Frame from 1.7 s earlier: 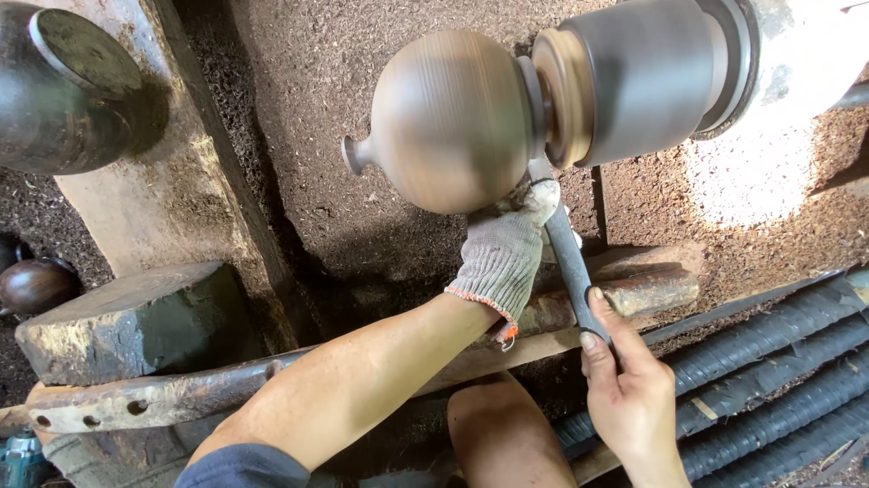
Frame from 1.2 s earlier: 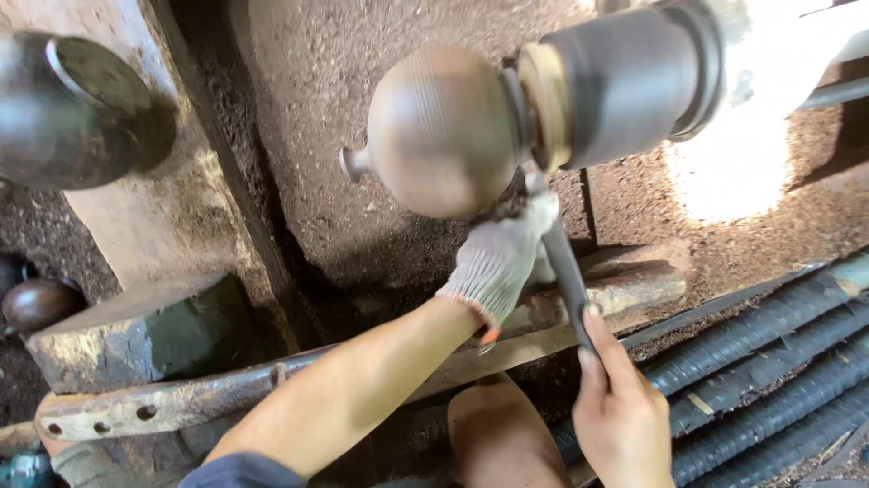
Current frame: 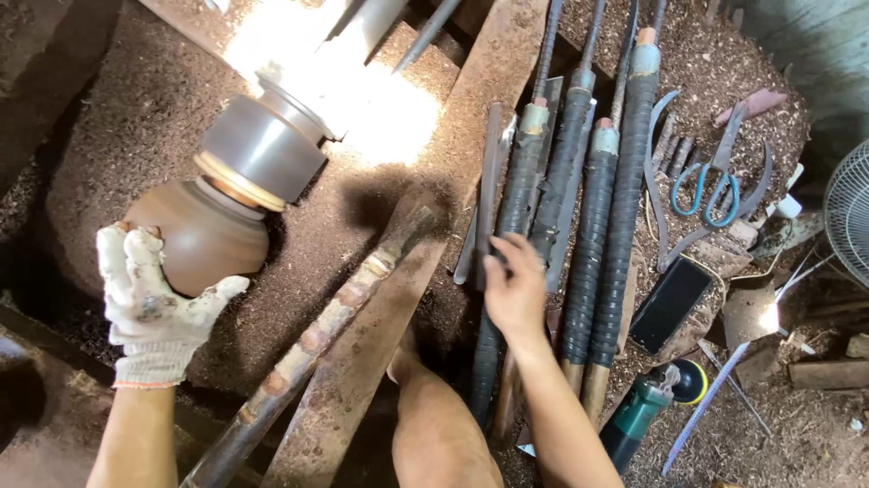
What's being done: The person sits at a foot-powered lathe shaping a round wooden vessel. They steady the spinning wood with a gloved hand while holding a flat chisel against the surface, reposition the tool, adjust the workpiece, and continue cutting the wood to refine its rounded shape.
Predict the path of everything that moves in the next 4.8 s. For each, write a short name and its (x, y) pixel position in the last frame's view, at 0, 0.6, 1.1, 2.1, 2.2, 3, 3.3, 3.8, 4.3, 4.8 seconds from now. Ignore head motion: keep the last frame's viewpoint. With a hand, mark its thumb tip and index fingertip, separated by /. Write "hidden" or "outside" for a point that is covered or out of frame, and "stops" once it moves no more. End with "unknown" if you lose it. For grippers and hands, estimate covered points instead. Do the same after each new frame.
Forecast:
wide flat steel scraper chisel: (572, 197) (590, 186) (526, 216) (358, 295) (358, 294) (341, 295) (338, 299) (360, 295) (355, 297) (350, 295)
long wooden tool rest bar with holes: (312, 342) (257, 432) (247, 452) stops
left hand: (251, 274)/(157, 239) (303, 367)/(277, 325) (284, 333)/(265, 305) (300, 250)/(297, 251) (302, 249)/(300, 249) (268, 245)/(270, 257) (270, 247)/(271, 254) (306, 239)/(295, 245) (284, 256)/(284, 253) (287, 248)/(286, 252)
right hand: (503, 257)/(512, 235) (591, 241)/(587, 222) unknown

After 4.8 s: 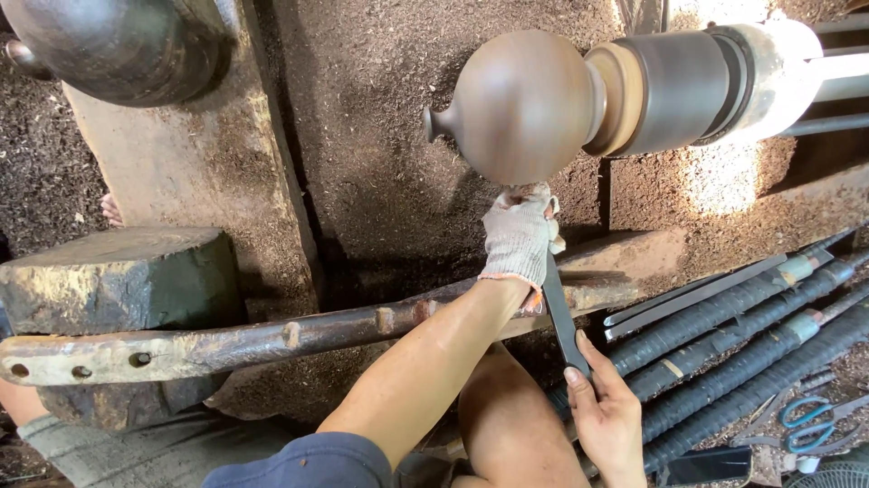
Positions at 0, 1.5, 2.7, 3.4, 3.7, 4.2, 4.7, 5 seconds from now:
wide flat steel scraper chisel: (554, 291) (569, 277) (575, 276) (567, 284) (568, 285) (587, 276) (608, 290) (572, 301)
long wooden tool rest bar with holes: (335, 327) (335, 327) (335, 327) (335, 327) (335, 327) (335, 327) (335, 327) (334, 299)
left hand: (547, 193)/(539, 194) (518, 186)/(525, 178) (542, 170)/(543, 179) (510, 193)/(515, 186) (523, 190)/(522, 185) (554, 179)/(555, 193) (572, 188)/(569, 192) (406, 354)/(348, 284)
right hand: (567, 374)/(578, 337) (603, 353)/(605, 316) (610, 351)/(619, 319) (603, 352)/(600, 314) (606, 360)/(602, 322) (627, 363)/(632, 324) (647, 369)/(659, 333) (612, 404)/(613, 359)

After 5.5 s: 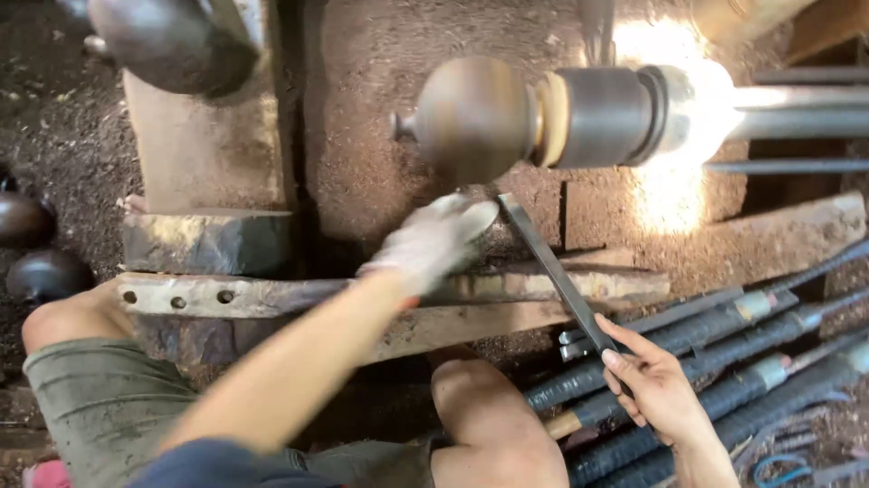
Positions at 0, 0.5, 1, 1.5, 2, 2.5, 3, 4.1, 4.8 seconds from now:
wide flat steel scraper chisel: (558, 278) (573, 273) (571, 265) (566, 249) (572, 244) (573, 245) (569, 256) (584, 253) (588, 249)
left hand: (492, 223)/(468, 222) (553, 209)/(556, 219) (552, 213)/(550, 220) (525, 160)/(530, 178) (530, 165)/(538, 182) (529, 161)/(539, 179) (528, 170)/(539, 188) (539, 184)/(549, 191) (535, 161)/(546, 178)
right hand: (603, 356)/(598, 320) (607, 326)/(601, 296) (606, 329)/(608, 294) (611, 320)/(616, 286) (616, 314)/(617, 284) (619, 316)/(618, 285) (610, 322)/(614, 292) (630, 320)/(631, 287) (633, 315)/(630, 283)

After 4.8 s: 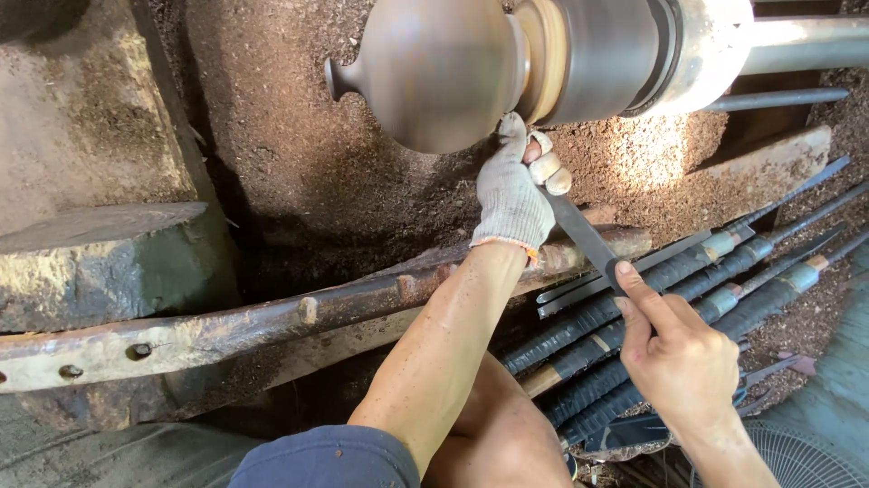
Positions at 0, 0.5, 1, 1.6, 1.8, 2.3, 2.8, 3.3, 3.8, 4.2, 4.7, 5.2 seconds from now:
wide flat steel scraper chisel: (576, 226) (573, 226) (566, 233) (560, 262) (549, 258) (553, 250) (553, 254) (548, 263) (530, 274) (539, 284) (546, 276) (569, 275)
left hand: (510, 113)/(523, 137) (508, 112)/(524, 139) (514, 122)/(524, 154) (492, 135)/(508, 153) (520, 141)/(525, 169) (515, 133)/(528, 155) (504, 144)/(509, 144) (498, 167)/(494, 165) (515, 161)/(518, 183) (505, 156)/(513, 163) (528, 174)/(515, 167) (578, 141)/(606, 29)
right hand: (624, 301)/(623, 266) (620, 306)/(620, 271) (611, 304)/(616, 273) (590, 322)/(594, 288) (570, 338)/(577, 305) (576, 320)/(584, 289) (580, 322)/(586, 290) (583, 326)/(581, 290) (547, 360)/(557, 329) (555, 353)/(567, 323) (573, 353)/(577, 316) (605, 375)/(604, 336)

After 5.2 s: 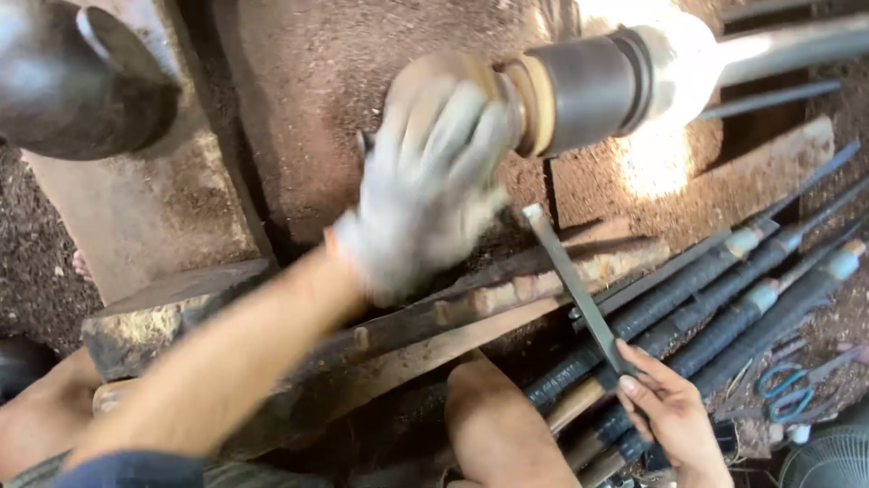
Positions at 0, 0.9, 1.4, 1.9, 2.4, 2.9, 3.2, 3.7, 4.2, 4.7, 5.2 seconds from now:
wide flat steel scraper chisel: (576, 293) (530, 287) (530, 280) (535, 269) (537, 256) (538, 255) (532, 255) (528, 273) (538, 295) (645, 351) (457, 357)
long wooden tool rest bar with holes: (394, 329) (394, 329) (394, 329) (394, 329) (394, 329) (394, 329) (394, 329) (394, 329) (394, 329) (411, 330) (315, 320)
left hand: (502, 189)/(494, 115) (480, 224)/(466, 226) (466, 203)/(480, 206) (488, 187)/(494, 196) (492, 181)/(497, 195) (488, 178)/(495, 194) (486, 178)/(493, 195) (492, 187)/(492, 192) (463, 239)/(457, 222) (355, 361)/(390, 304) (257, 337)/(314, 270)
right hand: (622, 387)/(618, 349) (589, 353)/(573, 315) (579, 353)/(573, 317) (588, 342)/(586, 307) (598, 330)/(588, 298) (607, 332)/(588, 296) (596, 333)/(580, 297) (569, 339)/(568, 307) (596, 396)/(595, 351) (648, 487)/(662, 448) (441, 476)/(472, 431)

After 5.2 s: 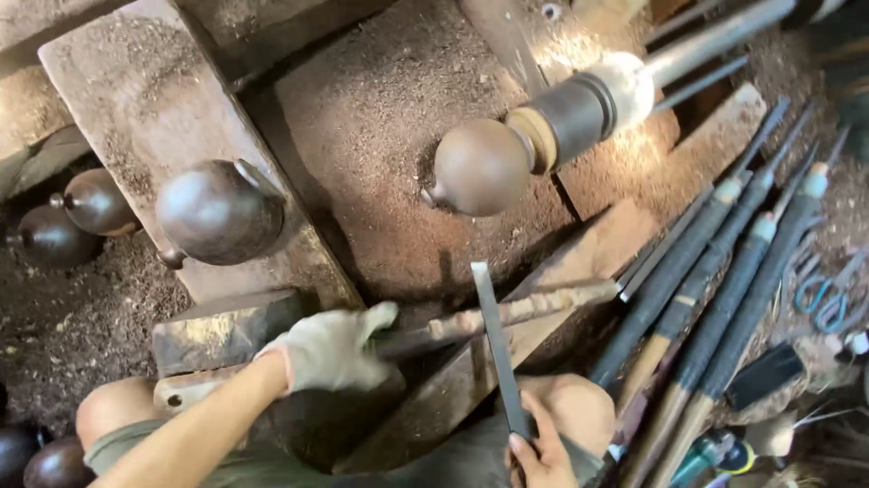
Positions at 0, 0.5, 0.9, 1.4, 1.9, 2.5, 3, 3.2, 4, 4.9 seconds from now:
wide flat steel scraper chisel: (498, 350) (514, 317) (511, 303) (511, 308) (507, 311) (515, 303) (521, 294) (522, 293) (511, 299) (496, 313)
left hand: (373, 355)/(390, 307) (507, 244)/(514, 253) (507, 232)/(512, 237) (498, 231)/(506, 236) (492, 233)/(498, 234) (502, 230)/(504, 235) (510, 227)/(510, 236) (510, 225)/(511, 235) (508, 232)/(508, 236) (493, 233)/(497, 237)
right hand: (515, 441)/(527, 402) (518, 384)/(532, 352) (514, 367)/(527, 337) (518, 374)/(529, 343) (519, 374)/(525, 343) (526, 373)/(536, 341) (538, 360)/(543, 329) (537, 365)/(545, 335) (514, 369)/(526, 335) (501, 378)/(510, 347)

